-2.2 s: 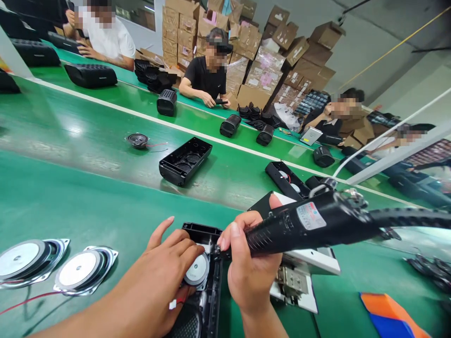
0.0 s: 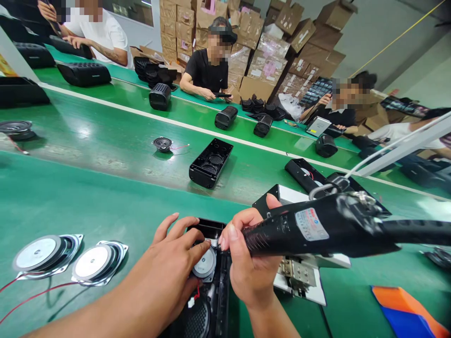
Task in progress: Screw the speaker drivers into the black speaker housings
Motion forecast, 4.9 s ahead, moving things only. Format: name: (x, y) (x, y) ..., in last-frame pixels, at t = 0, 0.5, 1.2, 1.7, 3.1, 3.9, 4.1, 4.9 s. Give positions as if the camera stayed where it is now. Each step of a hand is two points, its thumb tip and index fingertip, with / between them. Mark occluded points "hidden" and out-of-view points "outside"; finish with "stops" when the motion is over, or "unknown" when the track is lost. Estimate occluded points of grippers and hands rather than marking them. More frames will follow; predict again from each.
black electric screwdriver: (307, 228) (302, 232) hidden outside outside hidden hidden hidden
left hand: (185, 281)/(214, 252) (188, 276)/(213, 254) (197, 262)/(211, 243) (201, 280)/(220, 254) (202, 290)/(220, 263) (297, 262)/(312, 274) (309, 231)/(328, 229) unknown
right hand: (232, 226)/(262, 202) (227, 231)/(251, 214) (422, 327)/(446, 327) (351, 301)/(444, 289) (263, 307)/(329, 292) unknown

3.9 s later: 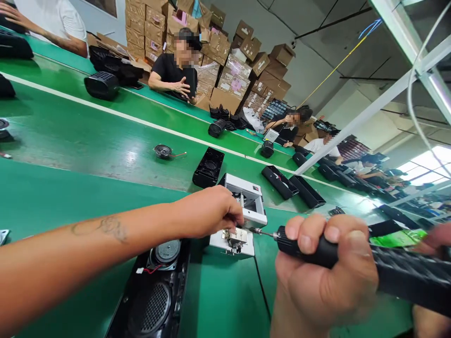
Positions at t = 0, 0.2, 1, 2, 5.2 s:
black electric screwdriver: (373, 268) (356, 268) (351, 288) (249, 261) (352, 277)
left hand: (235, 228)/(242, 232) (245, 206)/(256, 203) unknown
right hand: (337, 225)/(327, 246) (297, 231)/(317, 231) (259, 235)/(298, 224) (201, 244)/(245, 218) (268, 249)/(311, 231)

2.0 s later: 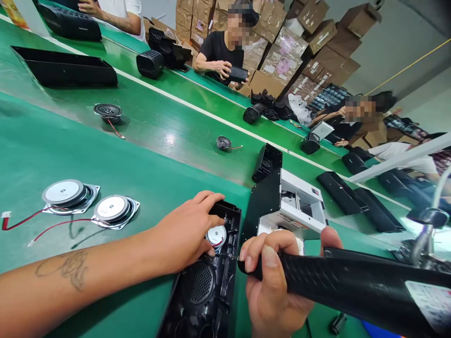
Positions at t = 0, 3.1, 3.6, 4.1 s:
black electric screwdriver: (352, 286) outside outside (369, 307)
silver speaker driver with red wire: (114, 210) hidden (207, 288) (205, 287)
right hand: (269, 242)/(336, 228) (369, 276)/(450, 272) (373, 325)/outside (271, 257)/(324, 240)

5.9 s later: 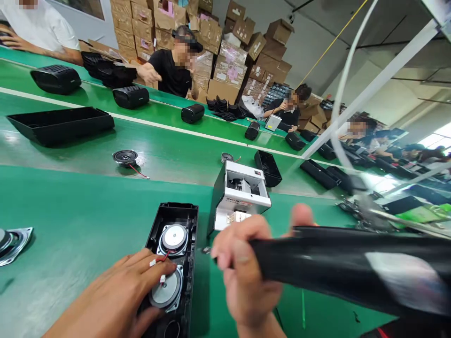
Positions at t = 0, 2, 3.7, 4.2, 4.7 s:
black electric screwdriver: (338, 263) (257, 283) (365, 243) (331, 226) (260, 285)
black speaker housing: (169, 272) (169, 272) hidden (140, 270) (150, 272)
silver speaker driver with red wire: (166, 287) (178, 281) hidden (180, 264) (184, 265)
silver speaker driver with red wire: (174, 238) (174, 238) hidden (133, 261) (135, 262)
left hand: (145, 301)/(172, 274) (178, 313)/(197, 283) unknown
right hand: (234, 239)/(238, 236) (222, 272)/(225, 287) (271, 210)/(329, 191) (259, 216)/(304, 196) (213, 264)/(235, 253)

